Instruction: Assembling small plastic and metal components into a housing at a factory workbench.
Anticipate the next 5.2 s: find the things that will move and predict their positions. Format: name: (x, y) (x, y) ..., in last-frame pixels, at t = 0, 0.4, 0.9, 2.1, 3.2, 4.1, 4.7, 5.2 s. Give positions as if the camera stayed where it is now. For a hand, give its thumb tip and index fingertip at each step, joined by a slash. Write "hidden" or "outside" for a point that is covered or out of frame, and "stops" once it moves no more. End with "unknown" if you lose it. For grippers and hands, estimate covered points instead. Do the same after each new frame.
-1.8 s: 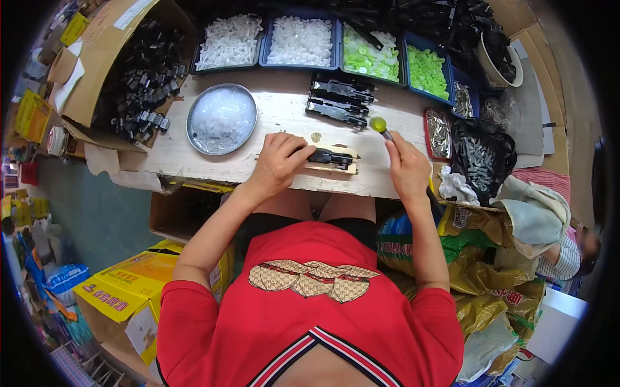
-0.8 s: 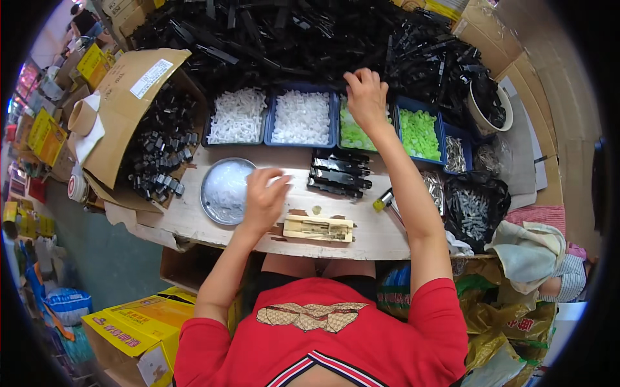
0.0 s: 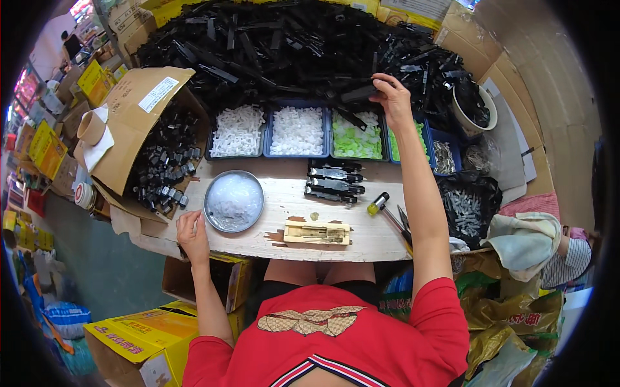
long black plastic housing: (358, 94) (355, 120) (356, 128) (319, 232) (312, 229) (317, 232) (312, 231) (319, 234)
small black and metal clip: hidden hidden hidden hidden (174, 192) (304, 230) (297, 228) (296, 229)
left hand: (201, 216)/(199, 212) (204, 219)/(202, 215) (229, 208)/(230, 203) (305, 248)/(302, 223) (193, 197)/(185, 190) (306, 227)/(301, 225) (296, 224)/(294, 223) (280, 129)/(280, 125)
right hand: (376, 81)/(374, 76) (375, 118)/(373, 111) (366, 139)/(368, 127) (331, 249)/(328, 222) (307, 250)/(299, 226) (326, 233)/(326, 221) (327, 228)/(328, 220) (423, 188)/(425, 183)

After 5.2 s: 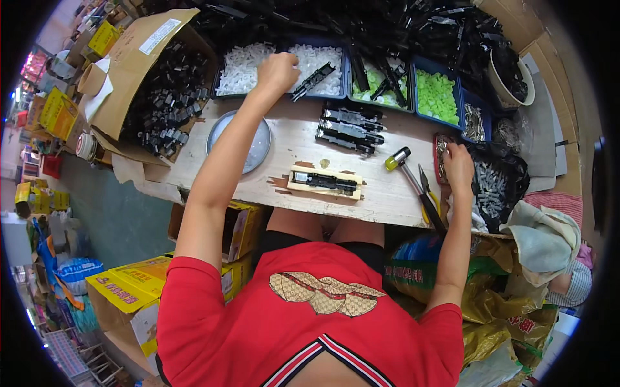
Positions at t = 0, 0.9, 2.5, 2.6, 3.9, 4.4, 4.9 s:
small white plastic roller: hidden (311, 55) (346, 174) (349, 175) (312, 173) hidden hidden
left hand: (294, 71)/(295, 67) (311, 63)/(314, 59) (346, 178)/(350, 172) (345, 178)/(350, 171) (310, 178)/(310, 168) (314, 180)/(310, 171) (361, 91)/(364, 92)
right hand: (448, 154)/(451, 149) (454, 153)/(456, 149) (349, 165)/(351, 170) (350, 166)/(351, 169) (321, 180)/(321, 176) (346, 174)/(349, 170) (376, 184)/(377, 177)

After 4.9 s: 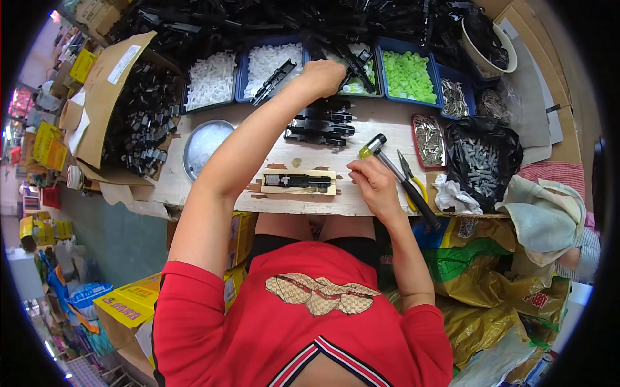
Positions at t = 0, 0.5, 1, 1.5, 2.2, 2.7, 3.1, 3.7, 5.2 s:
small pale plastic wheel: hidden (333, 90) (313, 178) (304, 178) (297, 181) hidden hidden hidden hidden
left hand: (328, 81)/(332, 82) (331, 99)/(331, 96) (308, 187)/(308, 180) (299, 181)/(302, 177) (290, 190)/(290, 172) (293, 186)/(293, 175) (360, 126)/(354, 124) (409, 94)/(411, 92) (359, 178)/(361, 176)
right hand: (353, 175)/(352, 168) (360, 166)/(357, 163) (318, 170)/(316, 170) (308, 174)/(304, 170) (306, 185)/(305, 182) (312, 189)/(301, 181) (371, 161)/(368, 155) (434, 158)/(436, 150) (365, 163)/(365, 161)

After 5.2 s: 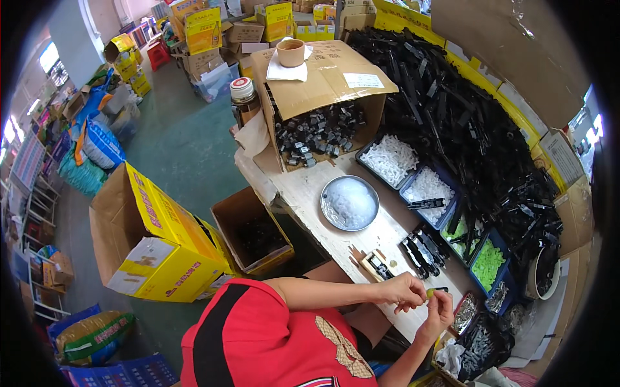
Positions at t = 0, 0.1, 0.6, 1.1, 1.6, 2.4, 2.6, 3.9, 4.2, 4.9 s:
small green plastic wheel: (429, 293) (429, 292) (424, 295) (423, 294) (424, 293) (419, 287) (419, 285) (392, 282) (384, 274) (384, 272)
left hand: (422, 303)/(422, 303) (422, 303)/(423, 304) (419, 301)/(421, 302) (416, 300)/(418, 302) (418, 297)/(421, 295) (416, 293)/(419, 287) (415, 292)/(419, 284) (383, 272)/(385, 269) (378, 273)/(381, 270) (378, 275)/(381, 272)
right hand: (432, 297)/(433, 296) (429, 297)/(431, 296) (426, 297)/(429, 297) (424, 298)/(425, 297) (424, 294)/(428, 291) (420, 292)/(422, 290) (419, 292)/(421, 291) (397, 288)/(399, 286) (390, 279)/(392, 279) (390, 279)/(390, 280)

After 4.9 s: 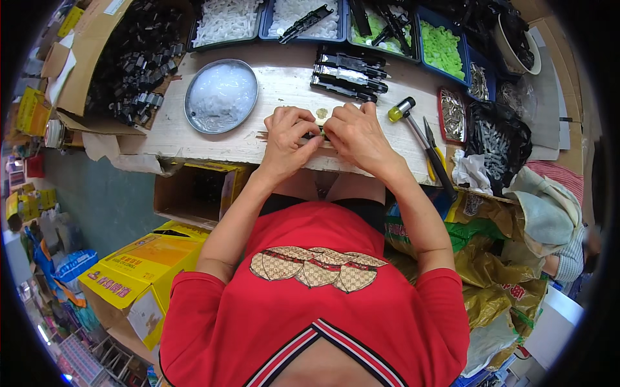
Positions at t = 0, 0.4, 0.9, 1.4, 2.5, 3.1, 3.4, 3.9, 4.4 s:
left hand: (317, 140)/(316, 134) (320, 141)/(316, 135) (320, 139)/(315, 135) (318, 138)/(320, 130) (316, 140)/(314, 137) (316, 141)/(315, 139) (316, 140)/(315, 137) (240, 49)/(239, 40) (240, 31)/(235, 16)
right hand: (333, 135)/(334, 135) (331, 137)/(333, 135) (337, 131)/(338, 128) (430, 125)/(431, 124) (329, 136)/(333, 136) (327, 140)/(330, 136) (330, 138)/(328, 136) (500, 144)/(500, 138) (487, 146)/(490, 140)

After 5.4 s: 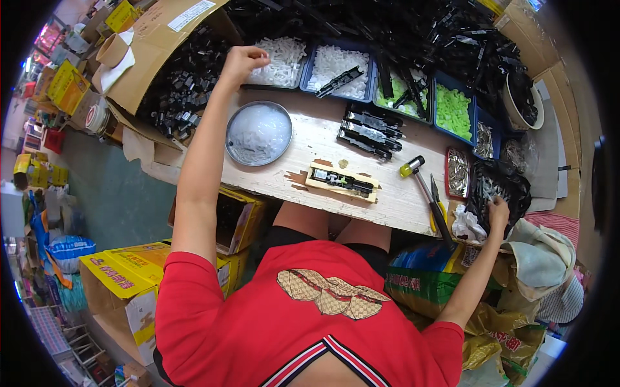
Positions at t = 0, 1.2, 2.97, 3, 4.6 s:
small white plastic lever: (264, 58) (250, 137) (336, 178) (336, 178) (341, 181)
small grey metal insert: (492, 197) (467, 172) (366, 187) (365, 187) (358, 185)
left hand: (269, 62)/(267, 58) (260, 150)/(261, 143) (339, 185)/(342, 171) (340, 185)/(342, 171) (340, 186)/(340, 182)
right hand: (490, 202)/(495, 199) (467, 178)/(469, 169) (375, 190)/(374, 188) (374, 190)/(373, 188) (367, 186)/(377, 186)

